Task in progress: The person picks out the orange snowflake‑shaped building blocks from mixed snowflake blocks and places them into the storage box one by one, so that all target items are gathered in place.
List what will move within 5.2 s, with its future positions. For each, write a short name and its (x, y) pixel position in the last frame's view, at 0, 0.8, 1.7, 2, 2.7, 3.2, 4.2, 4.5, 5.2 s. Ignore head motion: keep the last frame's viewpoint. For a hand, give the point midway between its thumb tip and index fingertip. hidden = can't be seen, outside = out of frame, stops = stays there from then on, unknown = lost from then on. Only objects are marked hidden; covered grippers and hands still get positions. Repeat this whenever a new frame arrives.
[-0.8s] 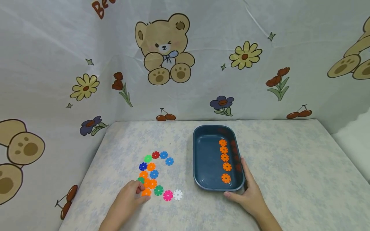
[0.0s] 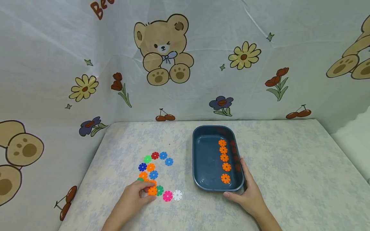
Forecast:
orange snowflake block: (152, 191) (168, 172) (210, 139) (212, 142) (211, 145) stops
left hand: (158, 194) (172, 175) (213, 141) (216, 144) (213, 148) (216, 143) (152, 175) (152, 184) (152, 185)

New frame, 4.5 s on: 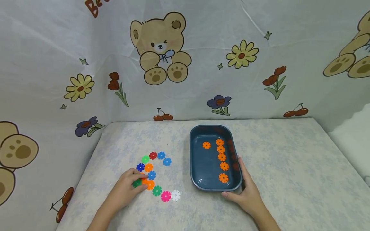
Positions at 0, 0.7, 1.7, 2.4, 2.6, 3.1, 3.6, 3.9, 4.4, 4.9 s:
orange snowflake block: (145, 182) (146, 183) (202, 151) (211, 156) (211, 155) (212, 152) stops
left hand: (150, 184) (150, 185) (207, 152) (215, 158) (215, 158) (216, 154) (219, 151) (198, 155) (153, 186) (157, 184)

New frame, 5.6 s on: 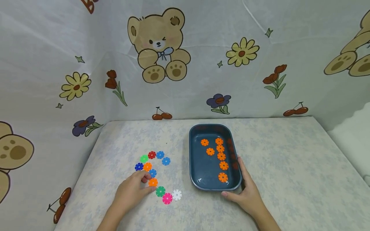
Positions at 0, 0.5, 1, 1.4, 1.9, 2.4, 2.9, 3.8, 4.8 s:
orange snowflake block: (153, 182) (158, 183) (158, 184) (157, 184) (157, 185) (157, 186) (157, 186) (196, 163) (213, 158)
left hand: (156, 187) (160, 187) (161, 187) (162, 187) (161, 187) (162, 188) (163, 188) (201, 165) (218, 159)

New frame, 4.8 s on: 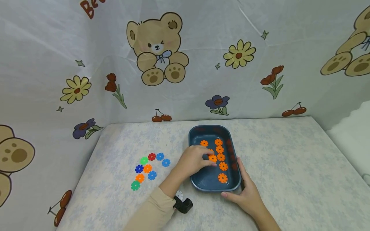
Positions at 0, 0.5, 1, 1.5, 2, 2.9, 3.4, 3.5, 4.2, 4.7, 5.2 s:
orange snowflake block: (147, 169) (147, 169) (147, 169) (147, 169) (147, 169) (150, 169) (154, 170) (154, 170) (161, 168) (205, 170) (207, 172)
left hand: (218, 160) (217, 165) (215, 165) (216, 162) (188, 162) (152, 173) (156, 173) (156, 173) (166, 170) (208, 171) (212, 173)

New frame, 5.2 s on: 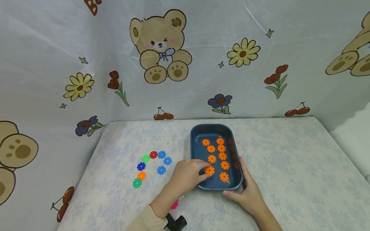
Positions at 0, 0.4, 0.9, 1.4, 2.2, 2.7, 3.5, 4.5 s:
orange snowflake block: (142, 175) (142, 175) (142, 175) (142, 175) (141, 176) (145, 176) (165, 171) (212, 172)
left hand: (214, 172) (217, 173) (218, 170) (222, 169) (144, 181) (147, 179) (169, 174) (216, 174)

